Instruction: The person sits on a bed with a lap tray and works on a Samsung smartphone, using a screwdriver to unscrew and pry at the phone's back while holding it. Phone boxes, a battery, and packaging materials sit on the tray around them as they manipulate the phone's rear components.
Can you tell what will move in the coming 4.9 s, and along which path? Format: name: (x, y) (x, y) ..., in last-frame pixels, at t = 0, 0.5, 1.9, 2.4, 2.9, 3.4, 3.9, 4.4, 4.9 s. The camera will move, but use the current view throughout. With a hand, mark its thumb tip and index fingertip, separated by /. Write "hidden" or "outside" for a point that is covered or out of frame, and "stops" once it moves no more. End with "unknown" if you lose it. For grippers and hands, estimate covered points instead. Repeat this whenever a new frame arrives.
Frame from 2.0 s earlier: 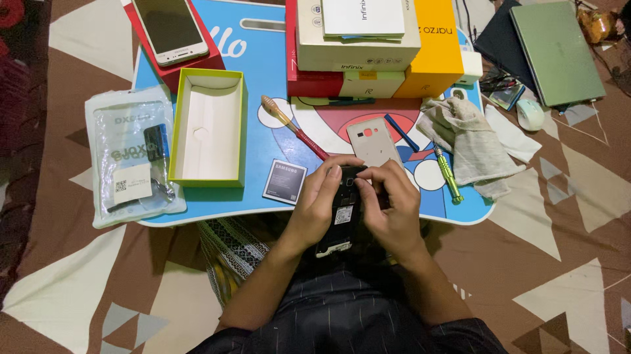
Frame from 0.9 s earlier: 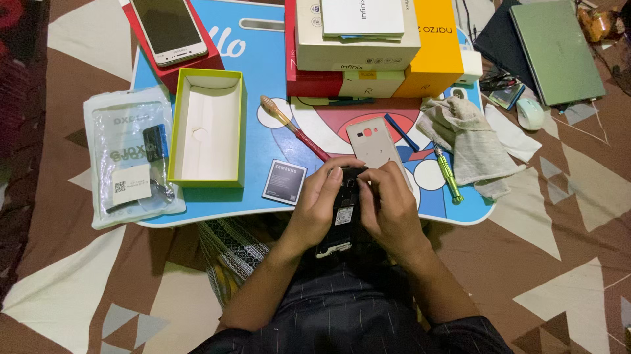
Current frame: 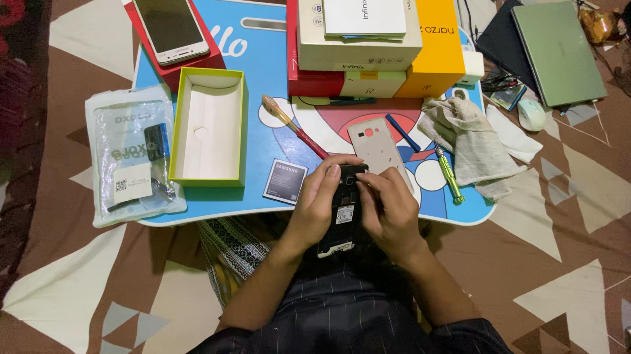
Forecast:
right hand: (361, 182)/(363, 172) (361, 198)/(356, 179) (373, 202)/(360, 179) (384, 197)/(363, 181) (371, 203)/(370, 181) (361, 180)/(363, 164) (364, 178)/(362, 163) (365, 174)/(365, 162) (408, 184)/(401, 161)

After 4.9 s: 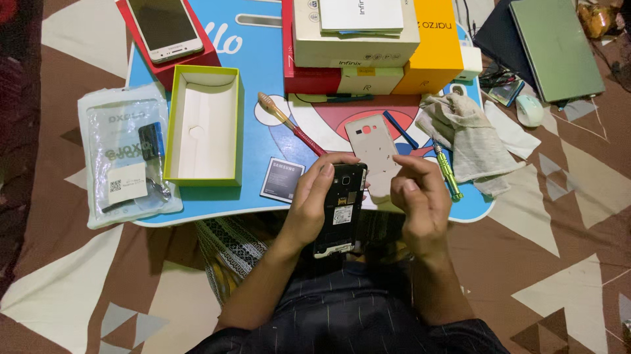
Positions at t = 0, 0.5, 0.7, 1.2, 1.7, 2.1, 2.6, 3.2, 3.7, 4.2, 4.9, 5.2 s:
thin dark metal screwdriver: hidden (428, 194) (423, 190) (412, 193) (389, 189) (388, 190) (389, 193) (388, 193) (388, 194) (388, 194) (413, 202) hidden
left hand: (329, 165)/(355, 160) (329, 165)/(356, 162) (332, 166)/(356, 161) (360, 188)/(357, 165) (358, 187)/(360, 169) stops
right hand: (407, 181)/(399, 158) (446, 197)/(429, 180) (460, 194)/(434, 179) (426, 187)/(430, 182) (381, 188)/(383, 181) (382, 191)/(382, 185) (380, 192)/(382, 185) (381, 193)/(381, 187) (382, 194)/(380, 187) (378, 192)/(379, 187) (418, 209)/(414, 203) (420, 191)/(406, 193)

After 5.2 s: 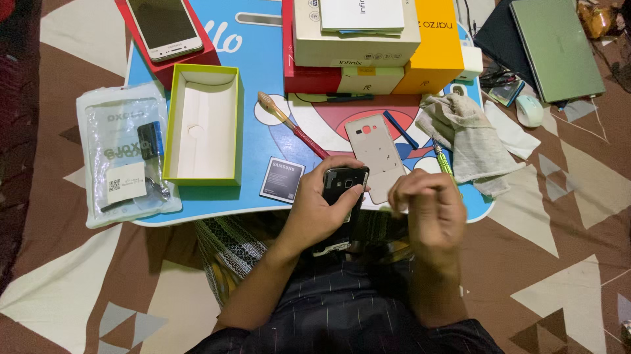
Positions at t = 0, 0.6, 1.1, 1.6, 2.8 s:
right hand: (420, 187)/(407, 190) (362, 186)/(362, 174) (362, 181)/(365, 174) (360, 179)/(365, 172) (356, 184)/(361, 173)

